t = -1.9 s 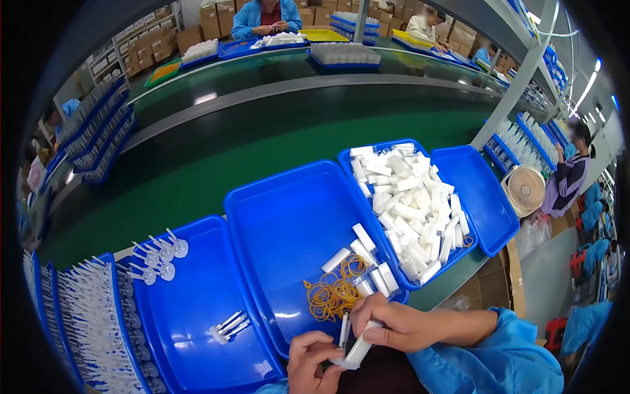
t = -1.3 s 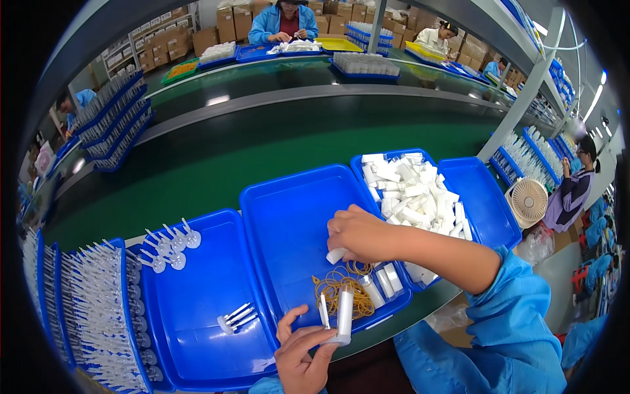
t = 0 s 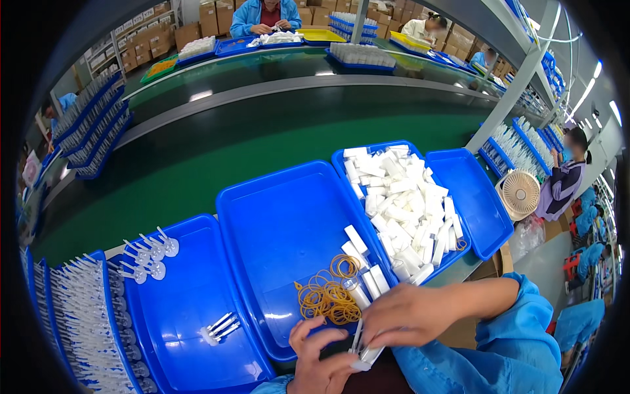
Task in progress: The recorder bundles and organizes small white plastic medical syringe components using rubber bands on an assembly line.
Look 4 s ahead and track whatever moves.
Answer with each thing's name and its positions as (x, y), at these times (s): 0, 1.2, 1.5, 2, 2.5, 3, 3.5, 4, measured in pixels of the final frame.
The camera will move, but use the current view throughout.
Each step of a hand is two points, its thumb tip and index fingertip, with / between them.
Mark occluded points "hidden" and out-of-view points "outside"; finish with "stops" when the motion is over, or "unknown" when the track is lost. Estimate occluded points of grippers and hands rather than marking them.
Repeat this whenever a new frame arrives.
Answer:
white pronged base assembly: (360, 360) (344, 344) (348, 343) (357, 349) (334, 337) (336, 344) (353, 349) (358, 354)
white plastic tube: (372, 352) (359, 329) (363, 327) (375, 338) (351, 321) (352, 326) (372, 332) (377, 339)
white plastic tube: (366, 340) (348, 327) (352, 327) (354, 328) (326, 318) (324, 326) (342, 329) (349, 333)
white plastic tube: (355, 239) (352, 287) (358, 292) (380, 318) (342, 321) (346, 328) (365, 336) (371, 342)
white plastic tube: (354, 255) (354, 255) (354, 255) (354, 255) (354, 255) (335, 268) (357, 304) (370, 312)
left hand: (360, 359)/(355, 354) (344, 353)/(343, 349) (350, 352)/(351, 348) (359, 359)/(351, 352) (333, 347)/(326, 341) (338, 355)/(330, 348) (351, 360)/(347, 356) (357, 364)/(354, 360)
right hand: (375, 346)/(369, 340) (352, 271)/(345, 271) (355, 289)/(353, 282) (380, 316)/(376, 309) (348, 250)/(343, 233) (344, 272)/(334, 261) (361, 302)/(349, 299) (379, 313)/(358, 313)

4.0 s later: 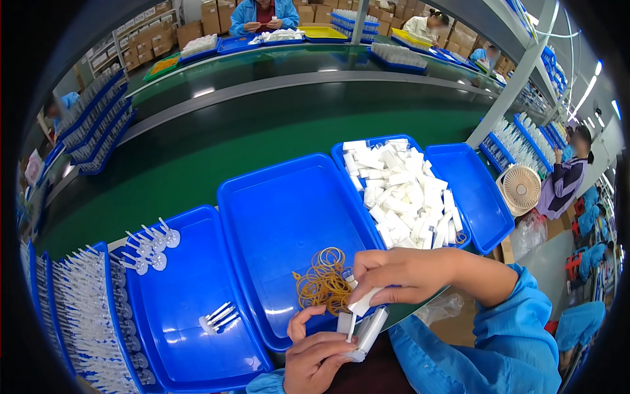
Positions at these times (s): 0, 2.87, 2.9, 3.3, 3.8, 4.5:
white pronged base assembly: (354, 345) (272, 346) (272, 346) (288, 337) (309, 366) (355, 341)
yellow rubber band: hidden (336, 272) (337, 271) (331, 311) (354, 317) (376, 327)
left hand: (354, 355)/(351, 350) (318, 341)/(302, 337) (317, 340)/(300, 335) (332, 333)/(317, 323) (344, 362)/(312, 310) (365, 335)/(297, 296)
right hand: (376, 303)/(354, 302) (345, 283)/(349, 277) (343, 283)/(347, 277) (342, 321)/(346, 314) (450, 265)/(411, 304) (373, 340)/(344, 317)

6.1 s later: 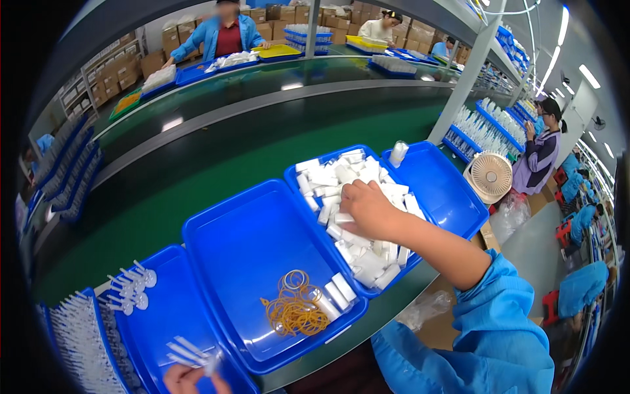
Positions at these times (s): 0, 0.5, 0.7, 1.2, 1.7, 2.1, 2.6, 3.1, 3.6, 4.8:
white pronged base assembly: (197, 358) (311, 356) (316, 356) (329, 355) (335, 354) (337, 356) (324, 350) (324, 344) (332, 347) (321, 345)
white plastic tube: (345, 218) (348, 308) (336, 305) (353, 312) (362, 334) (350, 355) (333, 334) (335, 328) (347, 334) (330, 327)
white plastic tube: hidden hidden hidden hidden hidden hidden (377, 207) (340, 253) (350, 294) hidden
left hand: (211, 376)/(202, 370) (317, 373)/(306, 360) (318, 370)/(312, 361) (328, 370)/(328, 366) (332, 370)/(338, 371) (333, 365)/(329, 358) (322, 362)/(313, 351) (318, 356)/(313, 349) (324, 356)/(326, 352) (330, 359)/(320, 352)
right hand: (347, 225)/(348, 212) (346, 301)/(331, 299) (345, 304)/(332, 295) (350, 280)/(351, 296) (357, 313)/(364, 315) (344, 340)/(343, 335) (371, 213)/(378, 199) (345, 263)/(331, 250) (351, 291)/(348, 292) (366, 214)/(368, 196)

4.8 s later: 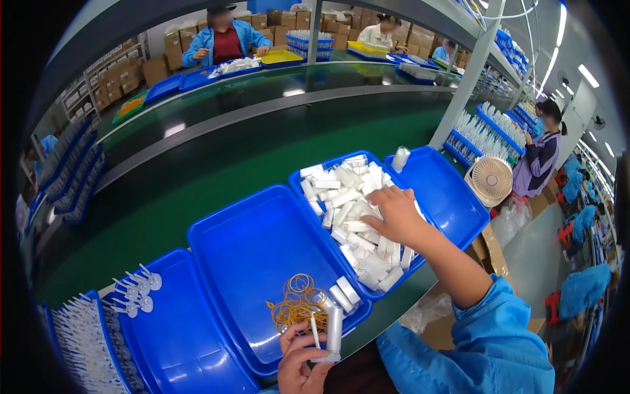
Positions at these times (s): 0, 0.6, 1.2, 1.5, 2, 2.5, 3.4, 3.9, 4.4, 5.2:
white pronged base assembly: (326, 347) (342, 347) (344, 353) (350, 358) (344, 355) (324, 348) (335, 346) (343, 355) (334, 387) (276, 377)
white plastic tube: (335, 329) (354, 334) (359, 343) (365, 349) (359, 345) (334, 334) (346, 335) (360, 352) hidden hidden
white plastic tube: hidden (343, 331) (344, 339) (346, 346) (329, 342) (312, 337) (320, 333) (331, 343) hidden hidden
white plastic tube: (374, 209) (340, 302) (354, 313) (362, 324) (349, 344) (329, 334) (336, 334) hidden hidden hidden
white plastic tube: hidden hidden hidden hidden hidden (327, 190) (342, 301) (350, 340) hidden hidden
left hand: (335, 361)/(325, 354) (336, 360)/(338, 354) (341, 364)/(345, 362) (348, 371)/(352, 373) (340, 360)/(327, 352) (325, 363)/(318, 357) (337, 362)/(339, 360) (349, 368)/(321, 357) outside/(332, 347) (306, 379)/(294, 371)
right hand: (369, 218)/(371, 200) (348, 304)/(337, 296) (363, 327)/(345, 317) (372, 336)/(355, 329) (356, 350)/(334, 338) (337, 202)/(328, 187) (336, 295)/(337, 293) (345, 338)/(341, 332) outside/(322, 389) (297, 316)/(293, 309)

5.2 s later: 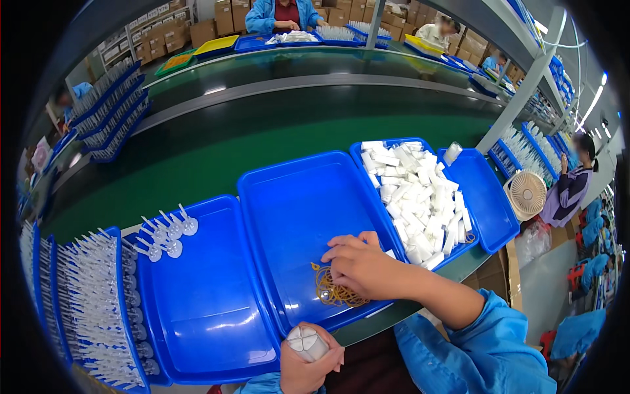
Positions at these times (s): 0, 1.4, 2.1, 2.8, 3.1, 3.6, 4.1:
white pronged base assembly: (307, 344) (365, 343) (471, 155) (462, 153) stops
white pronged base assembly: (151, 251) (151, 251) (154, 248) (210, 268) (333, 311) (391, 315) (397, 314)
yellow rubber band: (330, 273) (377, 330) hidden hidden hidden hidden hidden
white plastic tube: hidden hidden hidden (411, 158) (377, 162) (404, 259) (411, 266)
left hand: (341, 348)/(329, 339) (371, 344)/(335, 304) (177, 264)/(171, 248) (215, 288)/(208, 281) (319, 330)/(303, 308) (376, 335)/(378, 328) (378, 335)/(382, 327)
right hand: (339, 284)/(337, 275) (384, 355)/(358, 330) (471, 152)/(477, 145) (411, 163)/(411, 149) (388, 171)/(383, 161) (396, 264)/(390, 221) (413, 266)/(403, 253)

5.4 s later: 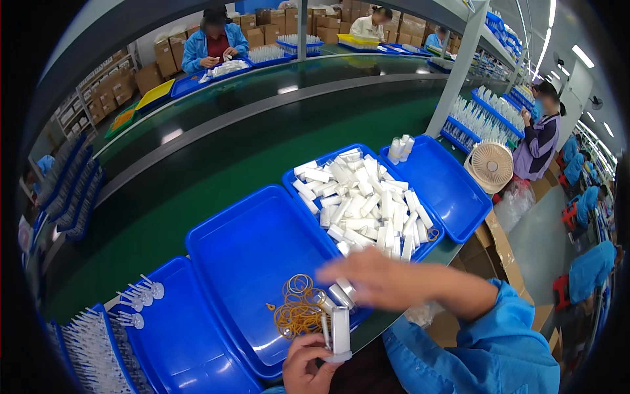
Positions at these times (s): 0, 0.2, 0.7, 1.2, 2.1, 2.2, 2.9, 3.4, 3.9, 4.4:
white pronged base assembly: (336, 348) (333, 355) (304, 357) (312, 366) (333, 368) (332, 366) (306, 357) (298, 364) (314, 364) (311, 360)
white plastic tube: (341, 330) (336, 329) (326, 327) (347, 337) (362, 348) (361, 347) (338, 334) (329, 336) (343, 336) (343, 335)
white plastic tube: hidden (331, 212) (337, 199) (342, 298) (360, 319) (357, 319) (322, 336) (319, 336) (330, 334) (328, 333)
white plastic tube: hidden hidden hidden hidden hidden hidden (320, 169) (308, 242) (333, 300) (331, 299)
left hand: (341, 359)/(330, 354) (337, 357)/(324, 353) (319, 357)/(308, 348) (331, 361)/(331, 357) (343, 367)/(347, 366) (343, 367)/(348, 367) (322, 362)/(310, 356) (322, 363)/(319, 360) (334, 363)/(328, 365) (336, 362)/(334, 359)
right hand: (353, 291)/(329, 280) (343, 224)/(326, 213) (326, 209)/(334, 203) (346, 286)/(331, 285) (364, 306)/(351, 309) (364, 307)/(351, 310) (321, 170)/(317, 155) (313, 242)/(299, 236) (328, 296)/(314, 289) (321, 297)/(318, 293)

